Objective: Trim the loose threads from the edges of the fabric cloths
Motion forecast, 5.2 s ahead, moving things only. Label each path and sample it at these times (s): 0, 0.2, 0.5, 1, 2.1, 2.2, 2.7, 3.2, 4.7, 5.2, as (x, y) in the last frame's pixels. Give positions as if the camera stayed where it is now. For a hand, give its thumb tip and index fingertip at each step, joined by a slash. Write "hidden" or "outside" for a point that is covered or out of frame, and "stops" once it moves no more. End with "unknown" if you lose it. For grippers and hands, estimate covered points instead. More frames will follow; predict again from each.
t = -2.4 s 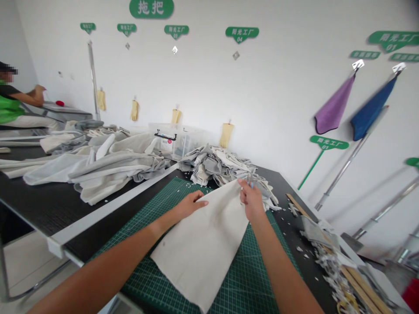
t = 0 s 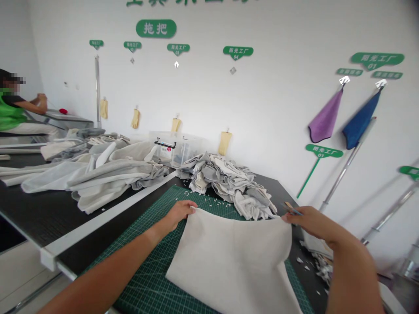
large white and grey cloth: (232, 262) (231, 266) (228, 270) stops
blue thread snips: hidden (273, 207) (219, 204) (212, 214) (206, 211) stops
left hand: (198, 211)/(197, 208) (197, 208)/(193, 206) (200, 207)/(199, 206) (203, 213)/(202, 208) (202, 208)/(204, 210) (202, 208)/(204, 210) (201, 209)/(202, 212) (203, 210)/(205, 213) stops

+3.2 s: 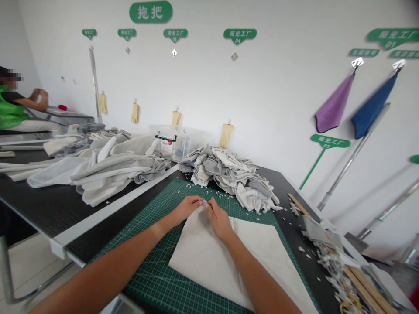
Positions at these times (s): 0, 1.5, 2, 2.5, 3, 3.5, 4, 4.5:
large white and grey cloth: (232, 257) (232, 258) (232, 258) (232, 258) (232, 259) (231, 260) (226, 256) (215, 218)
blue thread snips: (206, 203) (206, 204) (206, 204) (207, 204) (211, 201) (215, 204) (221, 206) (256, 203)
left hand: (204, 202)/(206, 204) (205, 202)/(206, 207) (204, 202)/(205, 207) (204, 203)/(206, 206) (204, 200)/(206, 201) (206, 203)/(206, 203) (202, 190)/(203, 191) (185, 159)/(186, 159)
right hand: (209, 205)/(208, 208) (208, 205)/(208, 209) (208, 205)/(208, 210) (209, 205)/(208, 210) (210, 201)/(209, 205) (207, 205)/(209, 207) (214, 210)/(222, 213) (247, 210)/(250, 211)

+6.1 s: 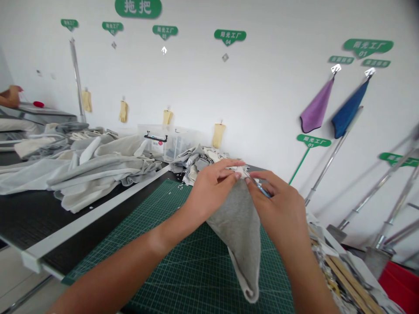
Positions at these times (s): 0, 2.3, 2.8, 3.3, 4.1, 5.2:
large white and grey cloth: (240, 222) (294, 218) (284, 217) (274, 211) (270, 207) (254, 210)
blue thread snips: (261, 187) (391, 178) (378, 178) (368, 178) (361, 180) (343, 172)
left hand: (240, 175)/(245, 166) (210, 174)/(218, 168) (215, 157)/(222, 160) (218, 155)/(223, 154) (207, 146)/(204, 156) (212, 142)/(212, 152)
right hand: (251, 183)/(251, 179) (352, 174)/(359, 182) (347, 174)/(354, 187) (340, 175)/(352, 187) (340, 174)/(353, 193) (319, 169)/(326, 181)

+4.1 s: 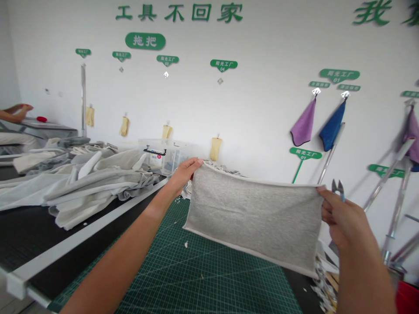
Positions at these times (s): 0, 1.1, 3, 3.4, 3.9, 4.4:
large white and grey cloth: (255, 216) (241, 220) (90, 185) stops
blue thread snips: (338, 191) (319, 184) (254, 188) (241, 198) (236, 203) (233, 218)
left hand: (203, 161)/(200, 170) (207, 159)/(207, 167) (143, 194)/(140, 189) unknown
right hand: (320, 186)/(334, 203) (299, 182)/(308, 193) (245, 189)/(242, 195) (232, 197)/(234, 207) (229, 202)/(229, 212) (225, 218)/(225, 228)

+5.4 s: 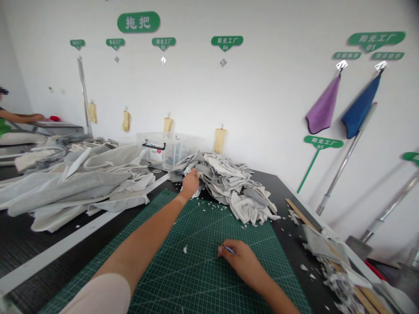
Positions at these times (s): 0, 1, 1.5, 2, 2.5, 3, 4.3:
blue thread snips: (228, 249) (240, 242) (242, 238) (266, 228) (284, 274) (266, 304) (202, 225)
small white cloth: (194, 185) (212, 258) (213, 285) (221, 243) (216, 252) (212, 269) (210, 272)
left hand: (198, 174)/(198, 174) (212, 228)/(214, 229) (225, 246)/(218, 248) (207, 209)/(204, 220) (178, 241)/(176, 245) (184, 240)/(186, 233) (193, 220)/(195, 223)
right hand: (222, 248)/(221, 258) (231, 245)/(239, 256) (229, 239)/(229, 245) (250, 222)/(248, 226) (268, 275)/(270, 284) (256, 294)/(251, 284) (199, 223)/(198, 224)

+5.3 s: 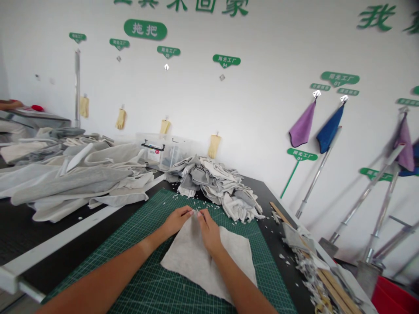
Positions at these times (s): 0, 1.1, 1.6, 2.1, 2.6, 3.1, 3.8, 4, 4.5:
blue thread snips: (199, 214) (199, 218) (198, 218) (199, 218) (205, 214) (219, 212) (245, 232) stops
left hand: (194, 212)/(194, 216) (193, 214)/(196, 215) (193, 215)/(196, 217) (193, 215)/(195, 218) (193, 214)/(194, 217) (178, 214)/(179, 213) (226, 229)/(225, 222) (224, 226)/(224, 227) (231, 229)/(231, 227)
right hand: (201, 215)/(199, 216) (198, 216)/(197, 219) (197, 217)/(197, 220) (198, 218)/(197, 220) (205, 213)/(201, 218) (222, 211)/(218, 218) (243, 230)/(242, 237) stops

